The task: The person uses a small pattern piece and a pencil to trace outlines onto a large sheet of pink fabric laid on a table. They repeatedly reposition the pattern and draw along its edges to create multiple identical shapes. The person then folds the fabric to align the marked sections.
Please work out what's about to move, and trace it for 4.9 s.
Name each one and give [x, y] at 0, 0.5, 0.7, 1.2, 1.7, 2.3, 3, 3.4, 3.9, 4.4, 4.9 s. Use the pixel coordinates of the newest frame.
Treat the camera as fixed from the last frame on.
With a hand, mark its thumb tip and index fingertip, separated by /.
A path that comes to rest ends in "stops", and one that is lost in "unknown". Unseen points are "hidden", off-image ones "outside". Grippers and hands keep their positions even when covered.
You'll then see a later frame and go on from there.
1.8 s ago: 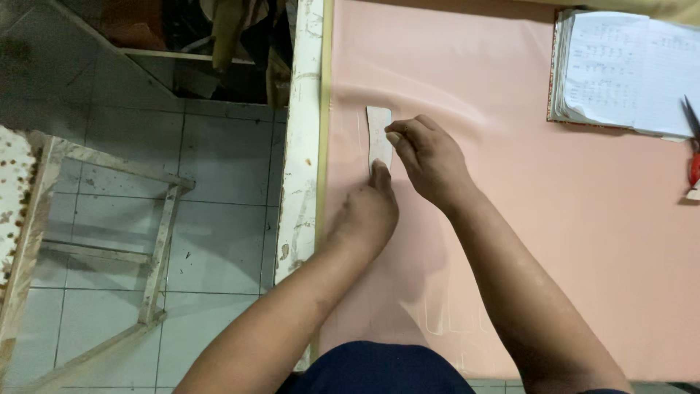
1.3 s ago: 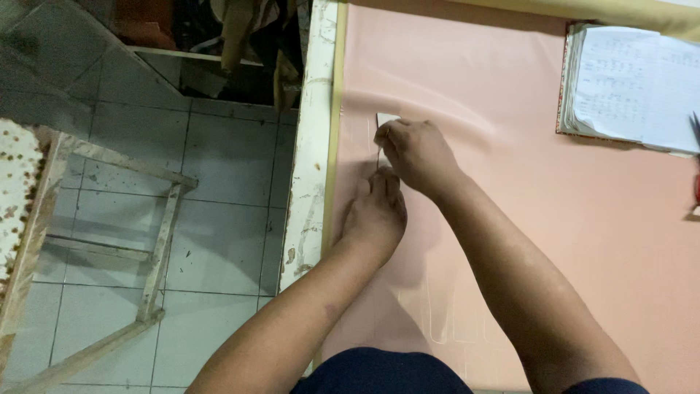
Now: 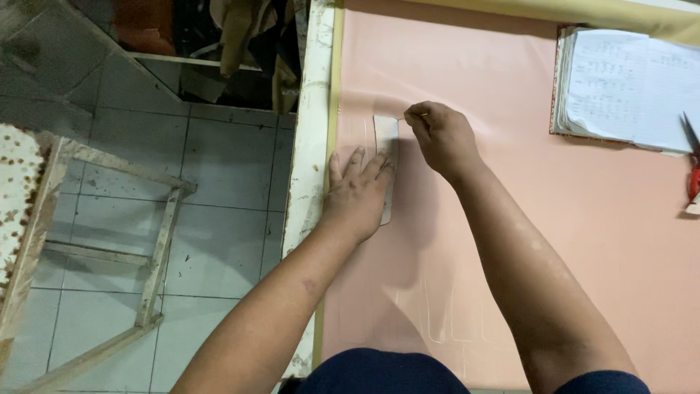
small cardboard pattern piece: [388, 167] [389, 169] [389, 170] [389, 170] [389, 169] [388, 170] [386, 185] [424, 181] [416, 170] stops
thin yellow pencil: [405, 118] [399, 204] [396, 223] [386, 211] [398, 193] [396, 210] [469, 217] [455, 200] [438, 194] stops
left hand: [373, 192]/[389, 165] [381, 211]/[389, 168] [381, 210]/[387, 171] [371, 180]/[387, 173] [365, 181]/[385, 173] [391, 193]/[385, 173] [353, 182]/[360, 180] [394, 190]/[404, 151] [401, 213]/[402, 180] [400, 215]/[403, 188] [399, 216]/[402, 188]
right hand: [409, 116]/[411, 113] [403, 210]/[404, 205] [402, 229]/[401, 224] [391, 221]/[388, 214] [399, 197]/[400, 190] [401, 217]/[400, 210] [460, 220]/[445, 215] [434, 208]/[430, 208] [427, 207]/[428, 190] [425, 212]/[427, 193] [424, 215]/[425, 194]

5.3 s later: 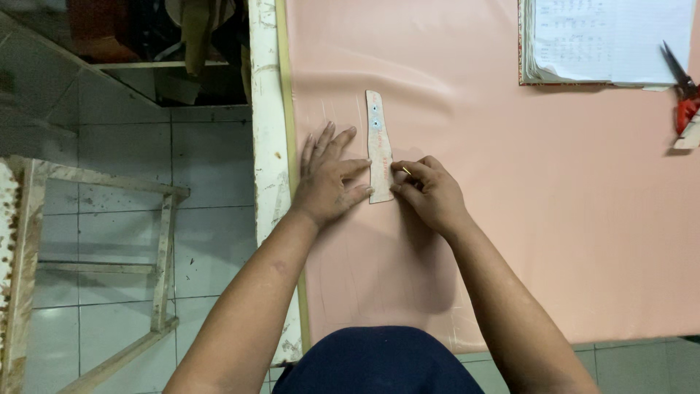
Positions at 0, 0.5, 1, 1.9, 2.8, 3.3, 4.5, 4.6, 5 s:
thin yellow pencil: [406, 171] [404, 172] [405, 173] [377, 138] [395, 141] [402, 199] [393, 118] [393, 118] [398, 104]
left hand: [370, 193]/[369, 166] [369, 191]/[369, 164] [372, 190]/[372, 163] [385, 193]/[381, 182] [378, 183]/[384, 166] [378, 191]/[379, 154] [376, 179]/[378, 156] [377, 179]/[377, 155] [378, 172]/[379, 149]
right hand: [395, 188]/[394, 167] [394, 187]/[394, 167] [396, 186]/[396, 167] [370, 143]/[374, 144] [399, 144]/[400, 140] [406, 205]/[406, 199] [394, 117]/[397, 114] [391, 116]/[392, 114] [393, 105]/[396, 101]

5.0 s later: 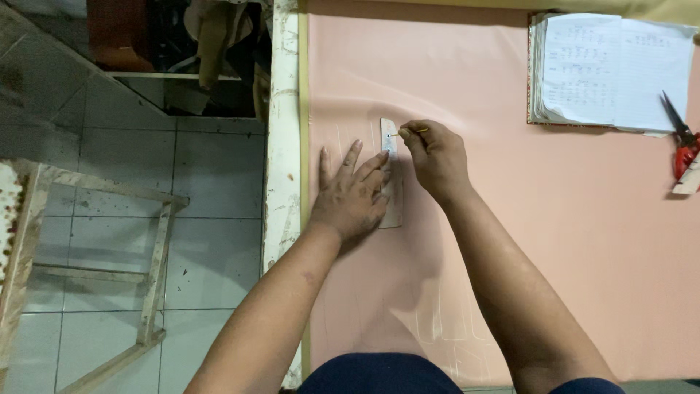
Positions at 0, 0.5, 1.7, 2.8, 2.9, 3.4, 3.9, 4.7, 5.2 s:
small cardboard pattern piece: [393, 173] [388, 172] [464, 233] [421, 186] [415, 169] stops
thin yellow pencil: [409, 132] hidden [488, 247] hidden hidden hidden hidden hidden [418, 174]
left hand: [386, 197]/[387, 174] [369, 182]/[369, 140] [344, 275]/[334, 232] [359, 242]/[358, 228] [378, 226]/[375, 204] [395, 207]/[403, 179] [393, 205]/[403, 180] [413, 218]/[408, 178] [413, 223]/[415, 188]
right hand: [404, 133]/[406, 130] [394, 164]/[394, 145] [457, 257]/[490, 238] [428, 163]/[426, 157] [424, 152]/[427, 141] [427, 199]/[431, 162] [426, 201]/[429, 165] [427, 201]/[430, 167] [418, 162]/[419, 161]

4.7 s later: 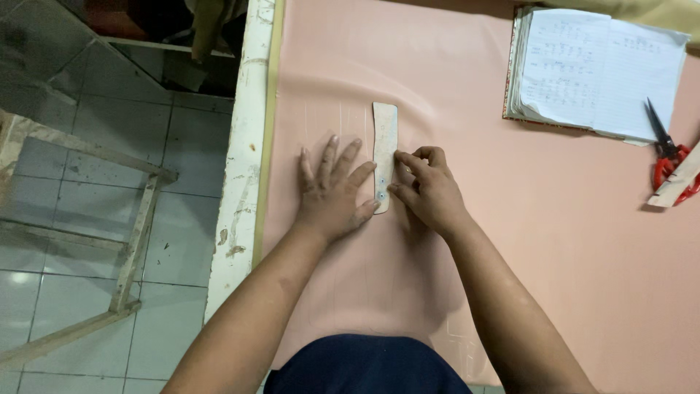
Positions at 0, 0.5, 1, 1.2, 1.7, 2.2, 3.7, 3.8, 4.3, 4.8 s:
small cardboard pattern piece: [385, 156] [382, 155] [382, 150] [382, 147] [385, 152] [386, 157] [389, 158] [389, 158] [392, 160] [400, 233]
thin yellow pencil: hidden [383, 158] [379, 115] [378, 100] [406, 104] [402, 203] [399, 184] [400, 191] [437, 180] [412, 121]
left hand: [376, 204]/[376, 163] [379, 211]/[385, 175] [384, 195]/[387, 179] [384, 181]/[387, 174] [381, 197]/[390, 152] [385, 201]/[389, 156] [367, 167]/[383, 163] [368, 166]/[382, 163] [370, 175]/[391, 157] [323, 183]/[316, 148]
right hand: [393, 188]/[400, 154] [382, 145]/[386, 145] [381, 108]/[384, 108] [381, 95]/[382, 93] [409, 100]/[412, 98] [405, 206]/[407, 202] [403, 190]/[403, 186] [404, 193]/[405, 188] [429, 176]/[425, 176] [417, 119]/[408, 114]

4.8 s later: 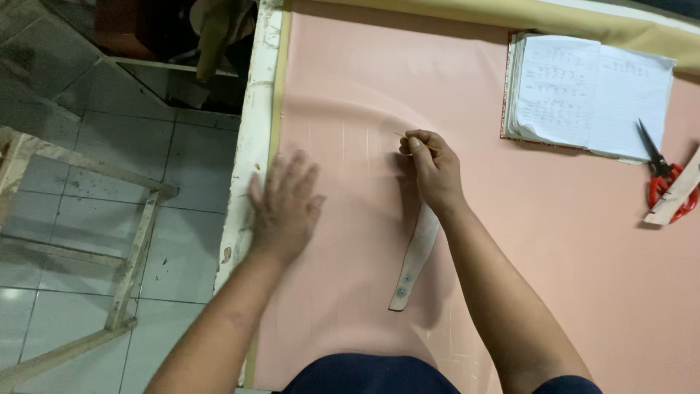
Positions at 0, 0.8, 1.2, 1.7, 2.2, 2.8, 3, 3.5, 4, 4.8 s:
thin yellow pencil: [409, 139] [420, 160] [388, 231] [391, 234] [359, 132] [361, 137] [327, 205] [333, 232] [387, 270] [466, 327]
left hand: [322, 199]/[315, 165] [297, 196]/[286, 163] [298, 196]/[288, 163] [300, 197]/[288, 165] [293, 195]/[284, 166] [280, 198]/[283, 169] [280, 197]/[283, 172] [283, 195]/[281, 172] [283, 191]/[283, 166] [291, 368]/[288, 357]
right hand: [414, 137]/[405, 132] [415, 154]/[409, 154] [384, 230]/[377, 227] [387, 229]/[379, 229] [358, 129]/[351, 122] [365, 133]/[356, 133] [335, 203]/[330, 206] [328, 231]/[323, 230] [404, 257]/[394, 259] [458, 339]/[466, 318]

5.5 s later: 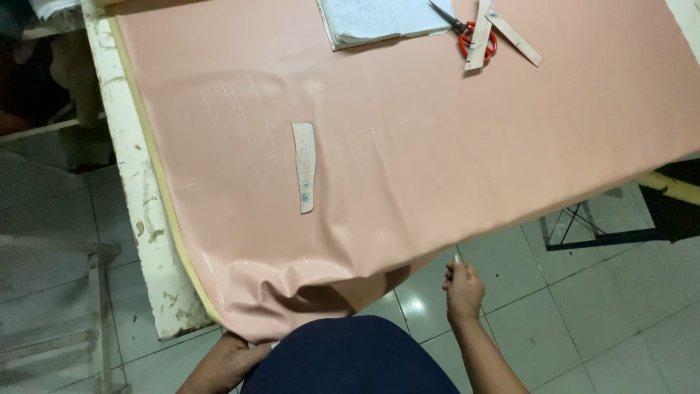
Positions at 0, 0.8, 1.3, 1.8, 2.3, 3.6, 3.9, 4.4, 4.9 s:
thin yellow pencil: [429, 228] [491, 242] [419, 233] [420, 223] [433, 171] [424, 167] [424, 167] [423, 168] [412, 234]
large pink fabric sheet: [388, 148] [385, 168] [365, 169] [368, 182] [386, 172] [380, 149] [379, 149] [381, 152] [378, 156]
left hand: [276, 342]/[283, 339] [214, 59]/[226, 61] outside [253, 136]/[232, 108] [265, 254]/[258, 221] [230, 264]/[209, 246] [249, 266]/[237, 246] [316, 285]/[316, 260] [293, 251]/[299, 232]
right hand: [458, 253]/[447, 263] [483, 238]/[481, 234] [400, 250]/[420, 220] [400, 236]/[420, 208] [412, 185]/[430, 158] [403, 181]/[418, 153] [403, 181]/[417, 154] [401, 180]/[416, 152] [402, 234]/[397, 223]

